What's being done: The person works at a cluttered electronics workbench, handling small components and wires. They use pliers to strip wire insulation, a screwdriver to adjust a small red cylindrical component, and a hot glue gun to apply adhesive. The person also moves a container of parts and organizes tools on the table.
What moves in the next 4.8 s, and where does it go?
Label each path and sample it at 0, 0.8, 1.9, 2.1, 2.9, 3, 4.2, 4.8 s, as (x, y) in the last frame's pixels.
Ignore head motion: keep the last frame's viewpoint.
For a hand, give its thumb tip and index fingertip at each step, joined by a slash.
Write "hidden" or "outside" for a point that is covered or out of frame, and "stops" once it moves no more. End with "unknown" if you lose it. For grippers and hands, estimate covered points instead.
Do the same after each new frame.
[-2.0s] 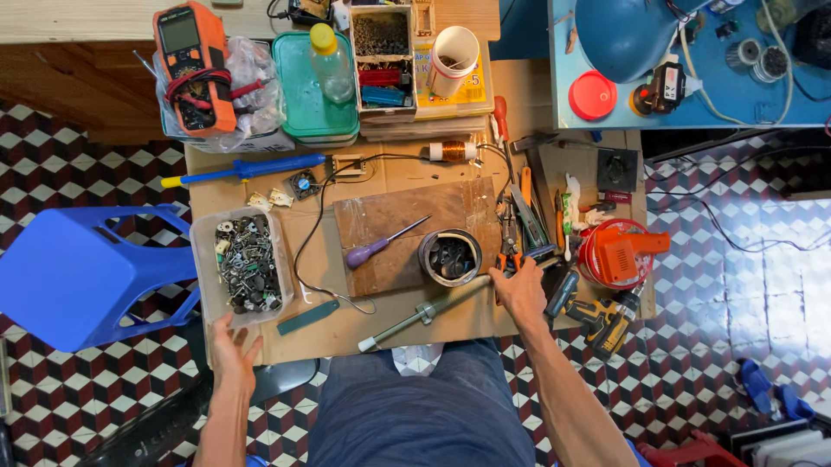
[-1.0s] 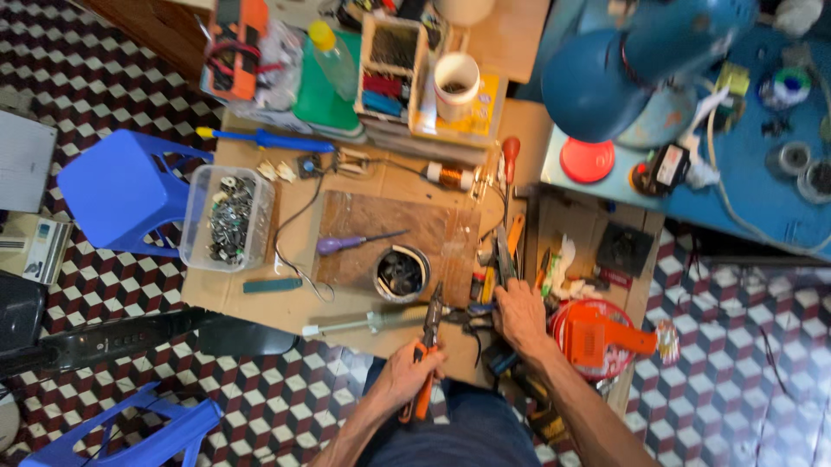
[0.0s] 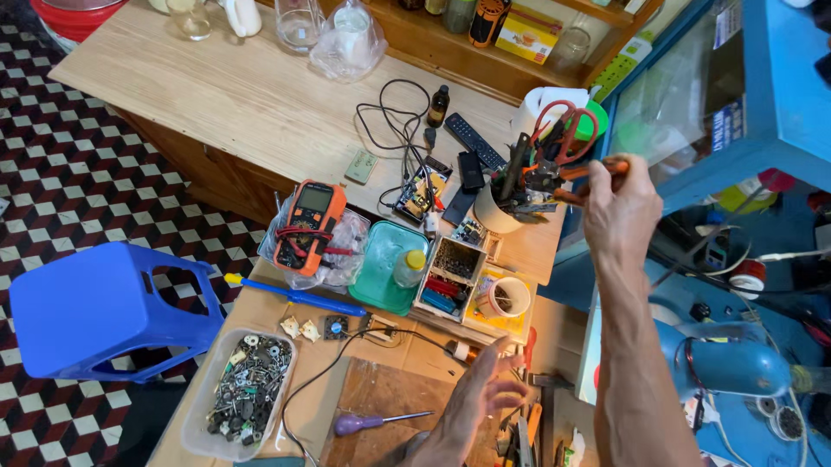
orange-handled wire stripper pliers: (571, 182) (524, 152) hidden hidden hidden hidden hidden hidden
round tin can of dark parts: outside outside outside (439, 461) (414, 426) (417, 428) (427, 427) (433, 437)
bunch of orange, green and yellow utility knives: (527, 437) (527, 437) (527, 437) (527, 437) (527, 437) (527, 437) (526, 424) outside
left hand: (488, 352)/(503, 341) (440, 340)/(445, 345) outside/(472, 429) outside/(470, 425) outside/(426, 391) outside/(428, 391) outside/(429, 389) (459, 461)/(451, 397)
right hand: (595, 159)/(606, 158) (531, 134)/(540, 131) outside outside outside outside (517, 437)/(532, 437) outside/(599, 466)

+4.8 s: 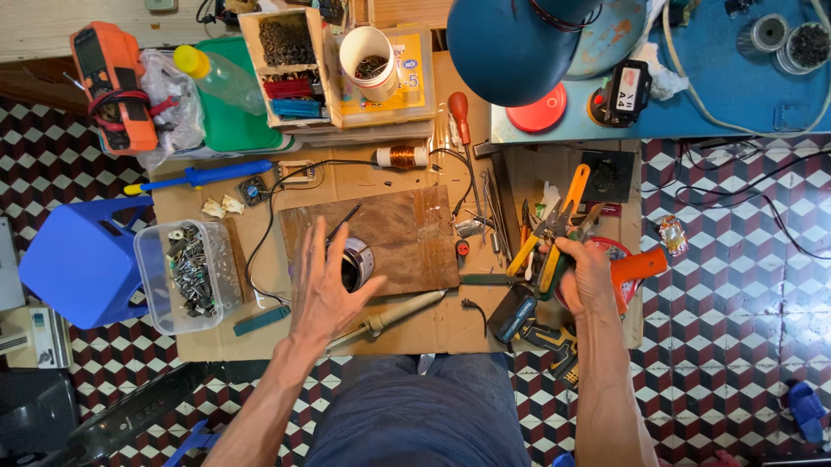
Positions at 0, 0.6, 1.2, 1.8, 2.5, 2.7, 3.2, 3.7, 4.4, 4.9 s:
bunch of orange, green and yellow utility knives: (552, 236) (443, 258) (468, 276) (458, 283) (414, 307) (411, 310) (413, 312) (414, 311) (435, 262) (432, 266)
bunch of metal tweezers and thin tools: (493, 214) (493, 214) (493, 214) (493, 214) (485, 229) (468, 229) (471, 233) (474, 228) (457, 255) (453, 254)
left hand: (380, 281)/(343, 226) (447, 250)/(455, 256) (449, 293)/(451, 301) (457, 267)/(460, 279) (428, 296)/(429, 301) (427, 297)/(426, 302) (429, 300)/(427, 305) (431, 300)/(429, 306) (457, 247)/(457, 263) (450, 253)/(456, 267)
right hand: (562, 239)/(559, 232) (473, 269)/(468, 276) (514, 232)/(511, 237) (479, 246)/(455, 256) (477, 253)/(490, 240) (478, 255)/(495, 243) (475, 264)/(501, 255) (476, 252)/(487, 250) (457, 277)/(457, 282) (457, 272)/(457, 260)

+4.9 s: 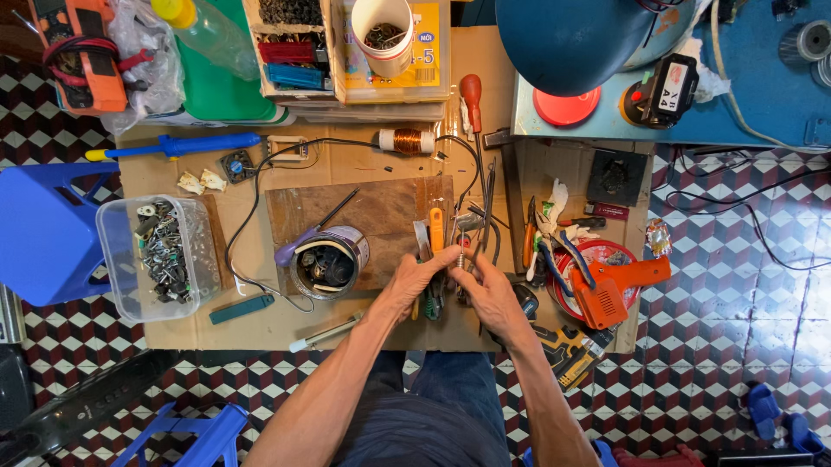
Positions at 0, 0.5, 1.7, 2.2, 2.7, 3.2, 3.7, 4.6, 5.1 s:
bunch of orange, green and yellow utility knives: (431, 262) (424, 262) (411, 275) (417, 285) (429, 277) (414, 265) (404, 209) (403, 172) (279, 304)
bunch of metal tweezers and thin tools: (460, 253) (442, 263) (418, 251) (423, 270) (413, 254) (385, 225) (386, 160) (380, 167) hidden
left hand: (453, 250)/(456, 263) (449, 244)/(451, 249) (437, 257)/(438, 261) (444, 273)/(448, 270) (453, 258)/(457, 255) (438, 244)/(442, 258) (421, 219)/(411, 222) (413, 191)/(399, 183) (301, 317)/(304, 325)
right hand: (457, 270)/(456, 256) (465, 270)/(457, 253) (487, 254)/(488, 257) (483, 216)/(495, 219) (501, 245)/(501, 245) (488, 218)/(487, 209) (481, 158)/(493, 153) outside (466, 196)/(465, 210)

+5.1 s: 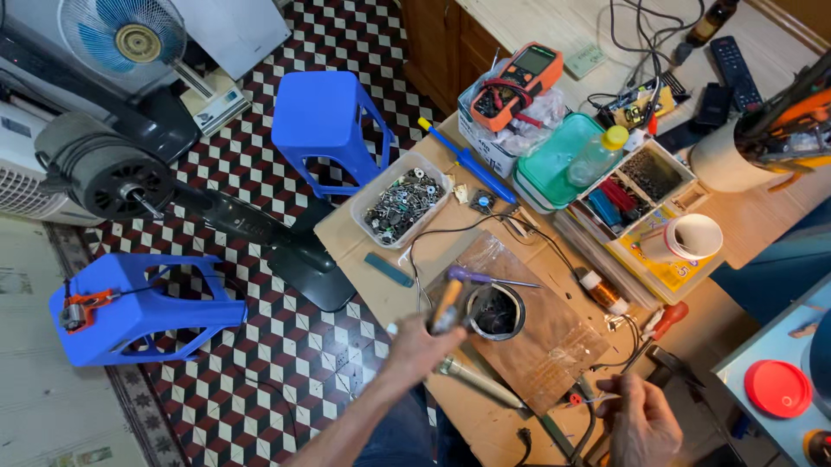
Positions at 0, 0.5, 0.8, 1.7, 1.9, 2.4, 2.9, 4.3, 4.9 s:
blue-handled pliers: outside outside outside outside outside (522, 378) (572, 408) (496, 385) (489, 390)
bunch of orange, green and yellow utility knives: (444, 311) (382, 227) (383, 212) (396, 212) stops
small orange-handled cutters: (614, 438) (614, 438) (614, 438) (614, 438) (614, 438) (614, 438) (582, 439) (490, 417) (482, 421)
green and white toothbrush: hidden hidden hidden outside outside (651, 457) (651, 451) (609, 445) hidden
crumpled white rag: (644, 441) (644, 441) (644, 441) (644, 441) (644, 441) (644, 441) (644, 441) (595, 454) (624, 460)
black-handled screwdriver: hidden hidden hidden hidden hidden hidden hidden (562, 466) (559, 394)
left hand: (459, 335)/(448, 340) (388, 242)/(376, 242) (395, 222)/(385, 217) (426, 208)/(411, 173) (524, 341)/(525, 326) (535, 389)/(527, 382) (584, 423)/(568, 414) (498, 402)/(490, 392) (491, 408)/(481, 400)
right hand: (634, 374)/(617, 381) (489, 367)/(483, 370) (488, 409)/(489, 409) outside outside (591, 437)/(600, 460) (568, 451)/(563, 443) outside/(569, 458) (551, 399)/(556, 391)

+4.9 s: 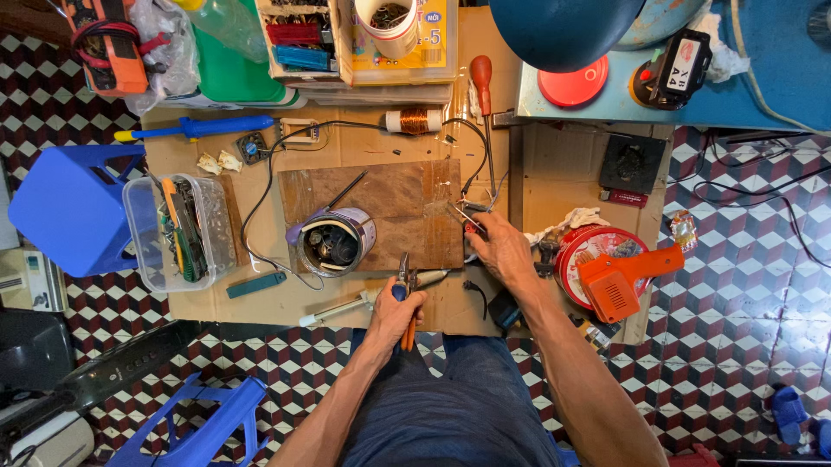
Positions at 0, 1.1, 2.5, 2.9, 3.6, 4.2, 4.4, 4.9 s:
round tin can of dark parts: (336, 241) (336, 241) (336, 241) (336, 238) (378, 188) stops
blue-handled pliers: (401, 288) (418, 267) (143, 235) stops
small orange-handled cutters: (409, 322) (429, 305) (135, 253) (135, 253) hidden hidden hidden hidden
crumpled white rag: (558, 227) (499, 232) (491, 248) stops
black-handled screwdriver: (473, 224) (530, 240) (516, 231) (497, 208) (558, 201) (521, 233) (513, 216) (522, 176)
small cylindrical component with red ends: (478, 227) (478, 227) (478, 227) (486, 221) (511, 203) (460, 187) (468, 166) (460, 128)
left hand: (422, 294)/(414, 293) (442, 273)/(438, 276) (264, 264)/(233, 231) (367, 260)/(307, 201) (470, 224)/(455, 157) (474, 198)/(466, 177) (477, 176)/(470, 158) (470, 134)/(461, 120)
right hand: (468, 236)/(471, 223) (526, 241)/(532, 242) (506, 236)/(517, 228) (485, 211)/(506, 205) (515, 207)/(538, 194) (520, 251)/(516, 228) (514, 236)/(512, 214) (530, 184)/(520, 176)

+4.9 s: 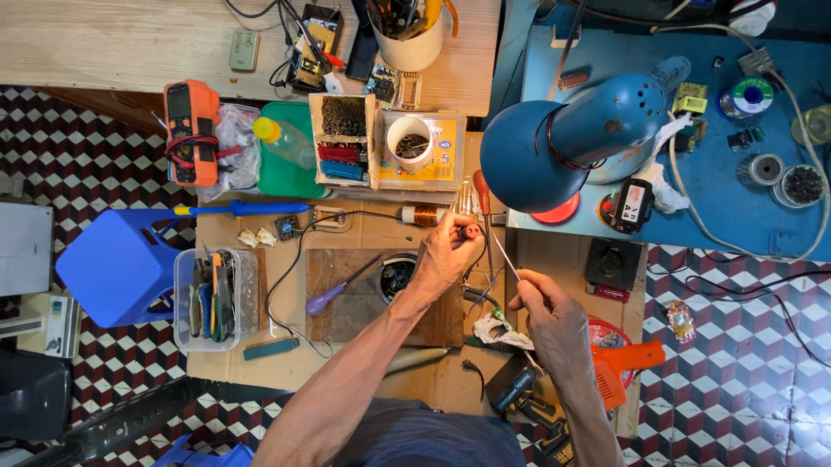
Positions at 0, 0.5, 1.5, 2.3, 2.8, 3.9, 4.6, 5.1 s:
black-handled screwdriver: (519, 278) (523, 274) (523, 276) (528, 285) (519, 292) (518, 273) (501, 275) (520, 288)
small cylindrical component with red ends: (470, 232) (469, 232) (472, 244) (471, 251) (459, 263) (494, 281) stops
left hand: (479, 238)/(471, 226) (476, 237)/(468, 227) (461, 247)/(473, 234) (468, 259)/(476, 244) (470, 276)/(466, 253) (475, 291)/(482, 265) (492, 306)/(492, 275) (479, 283)/(493, 268)
right hand: (526, 285)/(519, 277) (525, 287)/(524, 271) (525, 284)/(522, 273) (534, 301)/(532, 289) (518, 299)/(509, 292) (503, 282)/(497, 280) (508, 277)/(494, 293) (508, 277)/(495, 280)

